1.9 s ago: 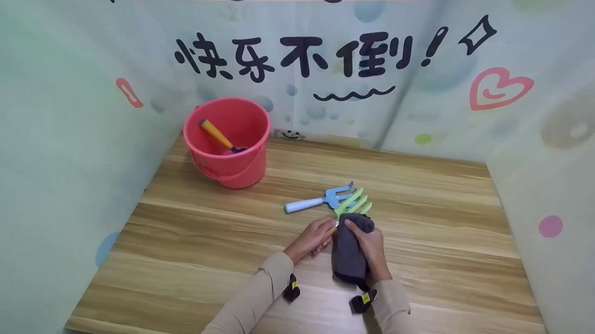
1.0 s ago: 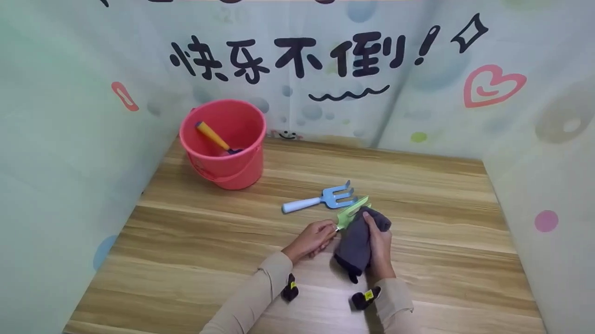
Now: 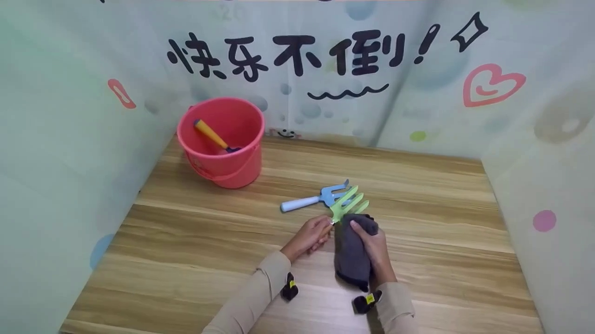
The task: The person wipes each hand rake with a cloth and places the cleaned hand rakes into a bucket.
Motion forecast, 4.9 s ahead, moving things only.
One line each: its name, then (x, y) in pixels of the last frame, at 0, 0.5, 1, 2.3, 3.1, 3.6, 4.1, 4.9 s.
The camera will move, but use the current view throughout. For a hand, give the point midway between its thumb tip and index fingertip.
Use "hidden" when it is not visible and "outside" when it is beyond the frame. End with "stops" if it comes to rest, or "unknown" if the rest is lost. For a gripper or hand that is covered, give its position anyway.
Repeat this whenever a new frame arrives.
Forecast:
green hand rake with wooden handle: (337, 213) (338, 213) (346, 212) (347, 226) (340, 216) (340, 211) (355, 211) (345, 225)
dark gray cloth: (352, 250) (349, 251) (349, 248) (366, 242) (354, 247) (347, 248) (349, 247) (362, 238)
left hand: (330, 218) (332, 219) (336, 222) (339, 227) (332, 220) (331, 219) (337, 225) (336, 228)
right hand: (353, 215) (343, 218) (348, 217) (376, 210) (358, 213) (347, 215) (351, 213) (372, 207)

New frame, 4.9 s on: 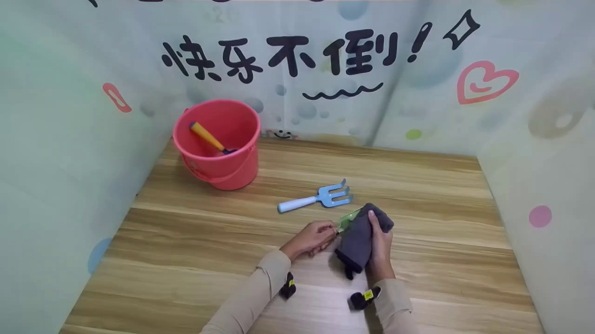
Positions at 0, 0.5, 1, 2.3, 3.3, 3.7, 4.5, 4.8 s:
green hand rake with wooden handle: (342, 225) (337, 217) (327, 207) (341, 215) stops
dark gray cloth: (360, 237) (371, 233) (355, 230) (354, 236) (375, 227) (352, 241) (360, 234) (367, 229)
left hand: (334, 228) (330, 219) (327, 213) (332, 220) stops
right hand: (369, 206) (381, 207) (364, 211) (364, 215) (386, 208) (362, 217) (368, 216) (376, 211)

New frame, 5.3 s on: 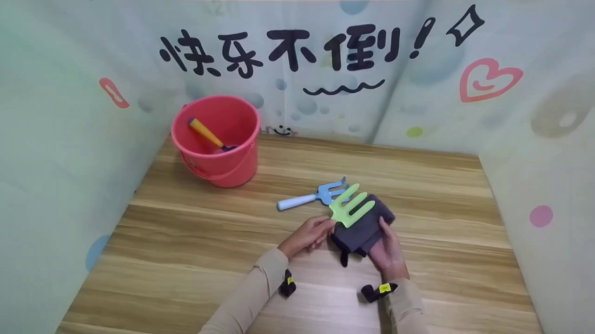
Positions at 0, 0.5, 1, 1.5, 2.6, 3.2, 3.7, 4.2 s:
dark gray cloth: (363, 227) (347, 244) (350, 242) (360, 231) (347, 242) (351, 238) (363, 229) (365, 226)
right hand: (372, 208) (354, 222) (357, 217) (369, 211) (356, 220) (360, 216) (372, 211) (374, 209)

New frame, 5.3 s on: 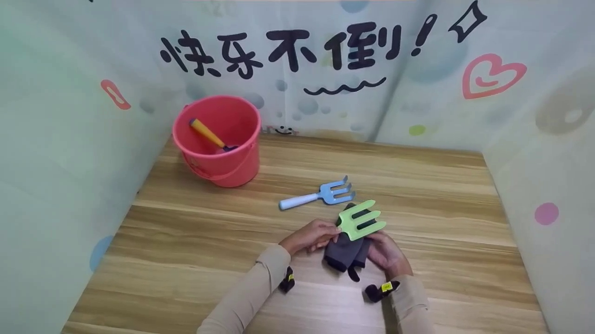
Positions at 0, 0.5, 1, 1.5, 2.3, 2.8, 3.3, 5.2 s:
dark gray cloth: (360, 231) (356, 234) (368, 226) (354, 237) (349, 244) (362, 234) (374, 224) (393, 237)

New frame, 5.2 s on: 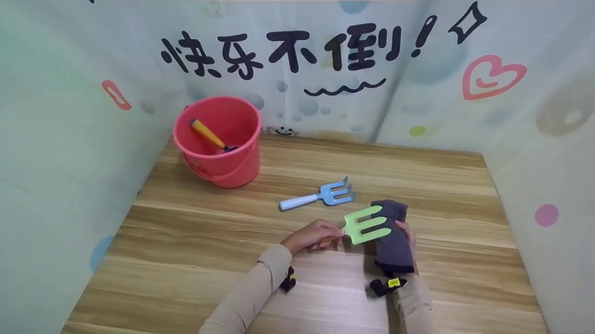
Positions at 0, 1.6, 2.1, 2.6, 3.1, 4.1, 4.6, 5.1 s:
green hand rake with wooden handle: (351, 229) (351, 234) (352, 233) (349, 227) (342, 223) (346, 221) (347, 221) (343, 212)
dark gray cloth: (392, 238) hidden (393, 239) (403, 236) (364, 241) (366, 231) (387, 224) (364, 234)
left hand: (341, 231) (341, 234) (341, 232) (339, 228) (338, 220) (336, 223) (334, 220) (334, 215)

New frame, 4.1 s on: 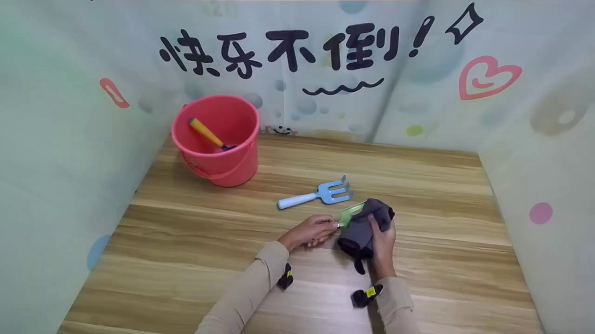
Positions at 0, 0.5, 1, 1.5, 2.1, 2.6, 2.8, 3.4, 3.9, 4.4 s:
green hand rake with wooden handle: (344, 220) (345, 220) (341, 210) (337, 224) (347, 222) (346, 224) (345, 225) (290, 159) (217, 135) (206, 142)
dark gray cloth: (363, 229) (385, 222) (362, 233) (353, 238) (364, 234) (373, 230) (386, 228) (380, 221) stops
left hand: (334, 222) (333, 219) (332, 213) (335, 221) (335, 223) (333, 223) (332, 225) (282, 168) (212, 137) (209, 132)
right hand: (374, 207) (392, 206) (369, 208) (355, 215) (373, 213) (385, 210) (389, 208) (389, 203) stops

